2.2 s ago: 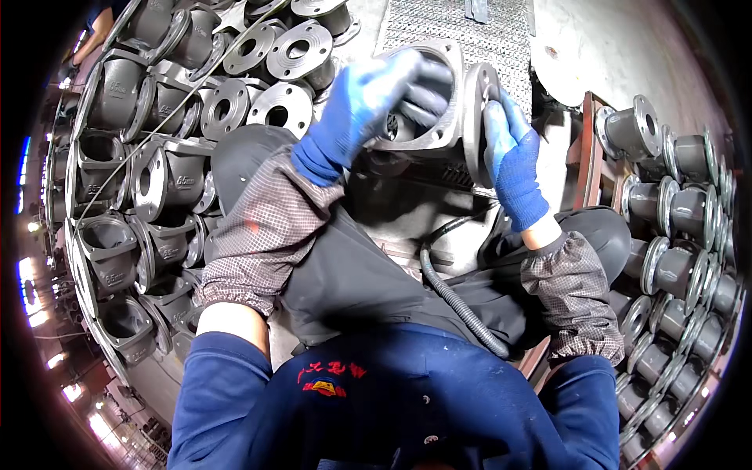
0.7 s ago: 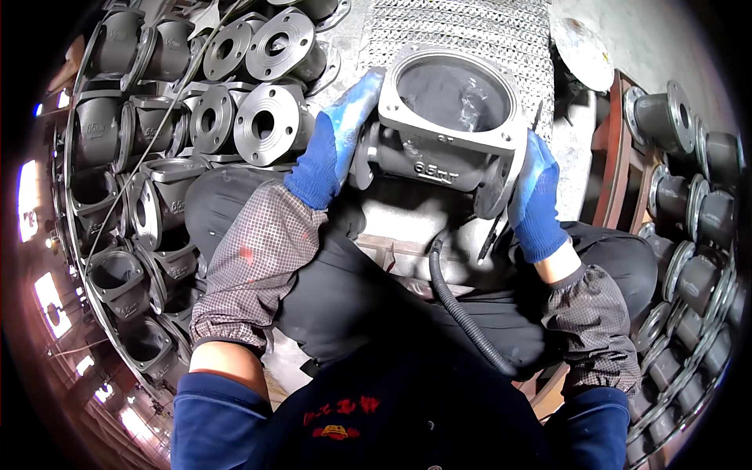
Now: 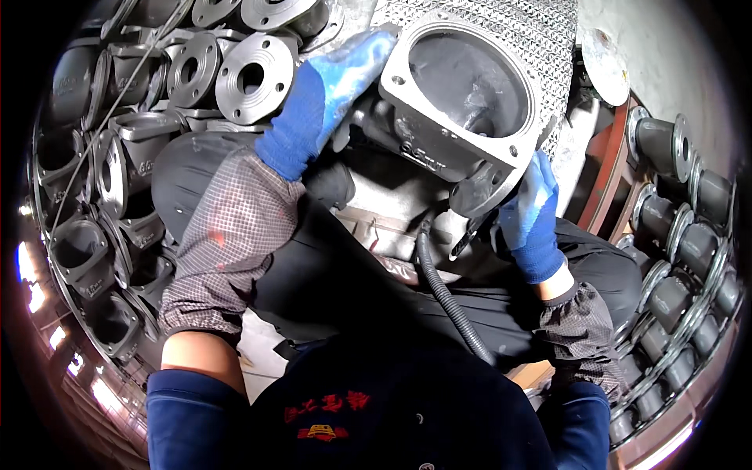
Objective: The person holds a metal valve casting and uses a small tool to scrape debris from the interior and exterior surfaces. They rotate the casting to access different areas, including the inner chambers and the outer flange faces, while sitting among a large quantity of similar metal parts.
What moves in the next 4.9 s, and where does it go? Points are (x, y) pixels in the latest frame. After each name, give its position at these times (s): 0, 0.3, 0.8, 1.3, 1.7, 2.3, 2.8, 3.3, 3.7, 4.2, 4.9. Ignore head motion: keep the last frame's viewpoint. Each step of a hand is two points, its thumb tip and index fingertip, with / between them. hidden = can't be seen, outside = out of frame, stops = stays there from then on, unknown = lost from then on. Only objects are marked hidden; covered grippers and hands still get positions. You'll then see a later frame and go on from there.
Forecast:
thin flat metal scraper: (505, 197) (569, 174) (584, 93) (612, 77) (604, 69) (596, 48) (594, 68) (595, 73) (577, 69) (586, 103) (599, 101)
right hand: (510, 177)/(514, 144) (571, 154)/(559, 138) (598, 111)/(589, 78) (508, 79)/(513, 73) (506, 79)/(484, 59) (530, 108)/(474, 47) (500, 71)/(471, 57) (491, 75)/(477, 63) (459, 72)/(462, 63) (469, 82)/(460, 77) (480, 81)/(475, 74)

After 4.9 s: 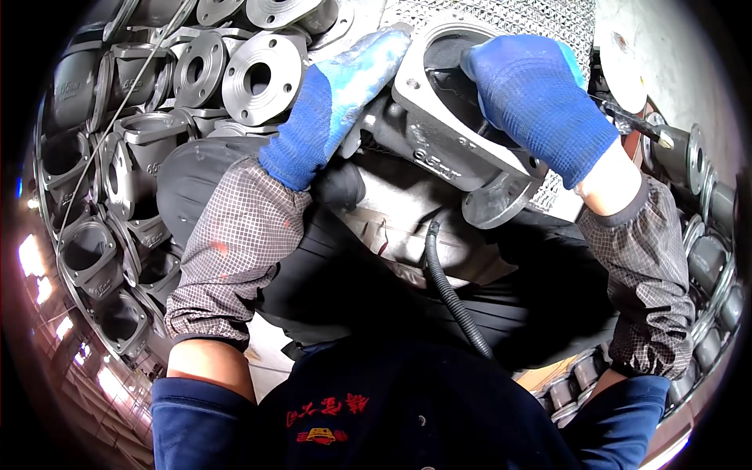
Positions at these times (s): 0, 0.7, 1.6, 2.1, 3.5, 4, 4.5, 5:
grey flanged valve casting: hidden (446, 119) (452, 122) (468, 129) (474, 165) (456, 166) (504, 147) (511, 139)
thin flat metal scraper: (613, 110) (595, 102) (606, 110) (571, 122) (658, 182) (646, 174) (647, 134) (619, 120)
right hand: (490, 87)/(484, 78) (478, 84)/(476, 82) (484, 81)/(479, 75) (574, 119)/(574, 93) (565, 149)/(571, 140) (551, 153)/(550, 148) (650, 164)/(651, 131) (621, 135)/(623, 121)

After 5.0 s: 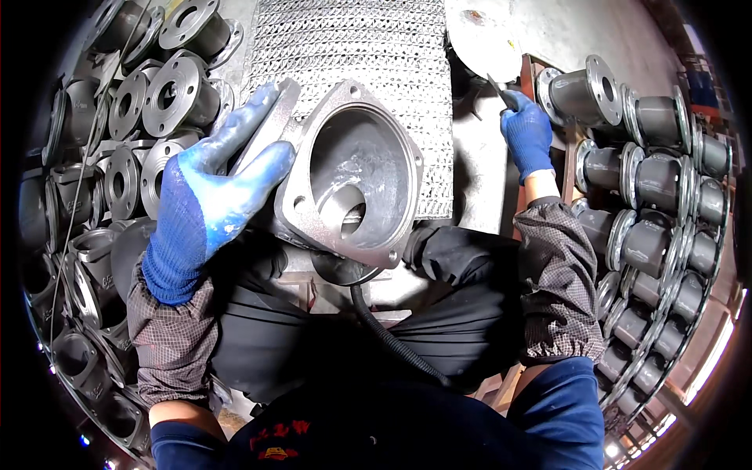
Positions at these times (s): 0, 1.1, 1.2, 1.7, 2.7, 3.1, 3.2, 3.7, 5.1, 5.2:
grey flanged valve casting: (341, 179) (311, 214) (309, 213) (319, 214) (308, 217) (315, 214) (326, 213) (310, 213) (328, 205) (321, 200)
thin flat metal scraper: (503, 94) (524, 146) (517, 134) (520, 137) (529, 152) (493, 104) (498, 109) (473, 122) (496, 140) (484, 162)
left hand: (282, 155)/(270, 107) (288, 152)/(307, 102) (286, 148)/(309, 101) (307, 147)/(327, 98) (285, 156)/(298, 108) (290, 157)/(294, 104) (311, 145)/(300, 82) (295, 147)/(277, 85) (273, 162)/(261, 112) (265, 158)/(246, 108)
right hand: (510, 108)/(508, 93) (406, 159)/(398, 154) (410, 160)/(409, 151) (405, 161)/(410, 148) (393, 166)/(398, 161) (389, 162)/(387, 155) (387, 161)/(391, 151) (354, 184)/(360, 172) (491, 151)/(478, 137) (452, 166)/(439, 161)

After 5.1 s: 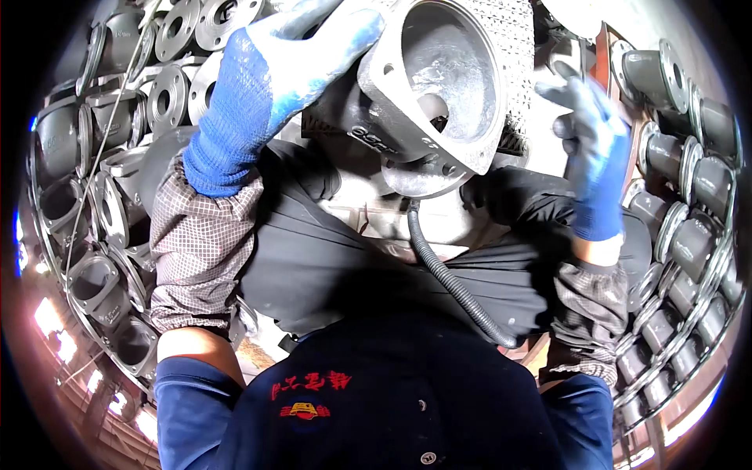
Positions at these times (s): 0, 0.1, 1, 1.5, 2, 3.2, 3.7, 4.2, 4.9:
grey flanged valve casting: (417, 99) (409, 93) (417, 84) (425, 90) (414, 88) (415, 82) (434, 90) (417, 78) (348, 71)
thin flat metal scraper: (584, 76) (567, 99) (547, 66) (532, 70) (519, 63) (535, 115) (538, 133) (531, 113) (525, 115)
left hand: (363, 42)/outside (354, 38)/outside (349, 10)/outside (432, 88)/(437, 85) (423, 79)/(420, 66) (355, 61)/(362, 14) (370, 87)/(390, 33) (336, 82)/(362, 39) (258, 36)/(276, 24)
right hand: (581, 84)/(565, 71) (536, 95)/(521, 91) (521, 80)/(502, 72) (507, 76)/(489, 68) (504, 65)/(484, 63) (523, 107)/(502, 89) (524, 132)/(507, 108) (501, 112)/(500, 92) (546, 64)/(504, 59)

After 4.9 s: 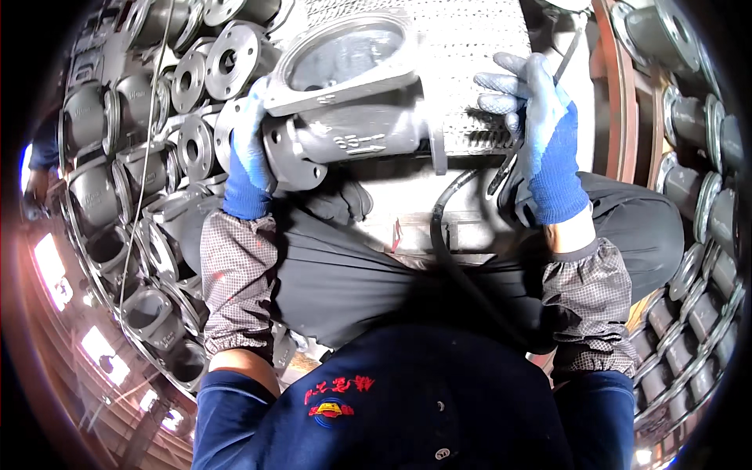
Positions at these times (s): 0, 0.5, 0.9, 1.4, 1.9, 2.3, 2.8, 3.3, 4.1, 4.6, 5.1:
grey flanged valve casting: (350, 103) (344, 88) (359, 84) (365, 92) (379, 86) (389, 84) (382, 87) (392, 101) (394, 141) (379, 112) (359, 115)
thin flat metal scraper: (531, 117) (541, 97) (497, 105) (498, 80) (505, 79) (513, 77) (515, 63) (525, 34) (488, 210) (483, 150) (471, 92)
left hand: (256, 90)/(273, 72) (260, 63)/(278, 50) (264, 58)/(291, 44) (268, 88)/(273, 58) (295, 96)/(297, 52) (304, 95)/(308, 48) (291, 87)/(287, 49) (264, 57)/(275, 25) (276, 100)/(276, 53) (266, 51)/(282, 28) (252, 68)/(281, 55)
right hand: (541, 57)/(500, 60) (520, 78)/(496, 78) (476, 72)/(456, 73) (477, 83)/(460, 75) (484, 70)/(461, 62) (491, 65)/(466, 57) (485, 74)/(471, 57) (498, 37)/(469, 28) (480, 96)/(475, 75) (490, 38)/(459, 42) (450, 71)/(442, 53)

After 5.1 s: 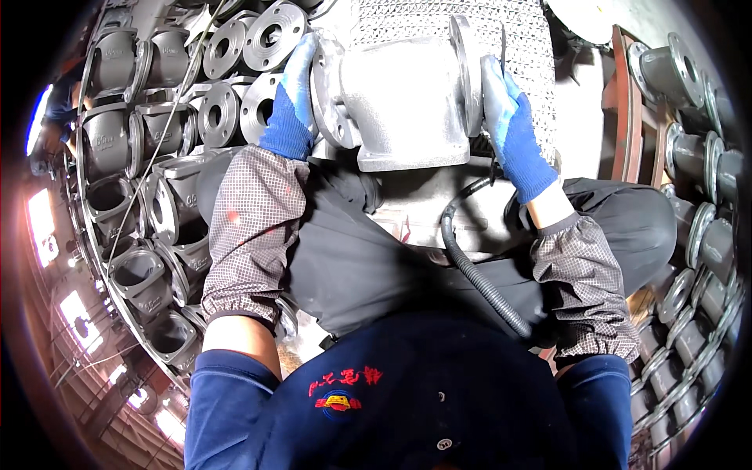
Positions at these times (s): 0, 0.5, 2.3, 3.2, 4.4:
grey flanged valve casting: (399, 99) (412, 97) (369, 106) (370, 106) (410, 96)
thin flat metal scraper: (501, 94) (531, 215) (469, 182) (467, 195) (584, 132)
left hand: (308, 38)/(333, 35) (442, 101)/(425, 35) (280, 102)/(288, 73) (278, 100)/(291, 73) (435, 46)/(419, 17)
right hand: (487, 73)/(479, 59) (570, 135)/(509, 131) (465, 147)/(474, 120) (456, 141)/(471, 112) (598, 73)/(580, 36)

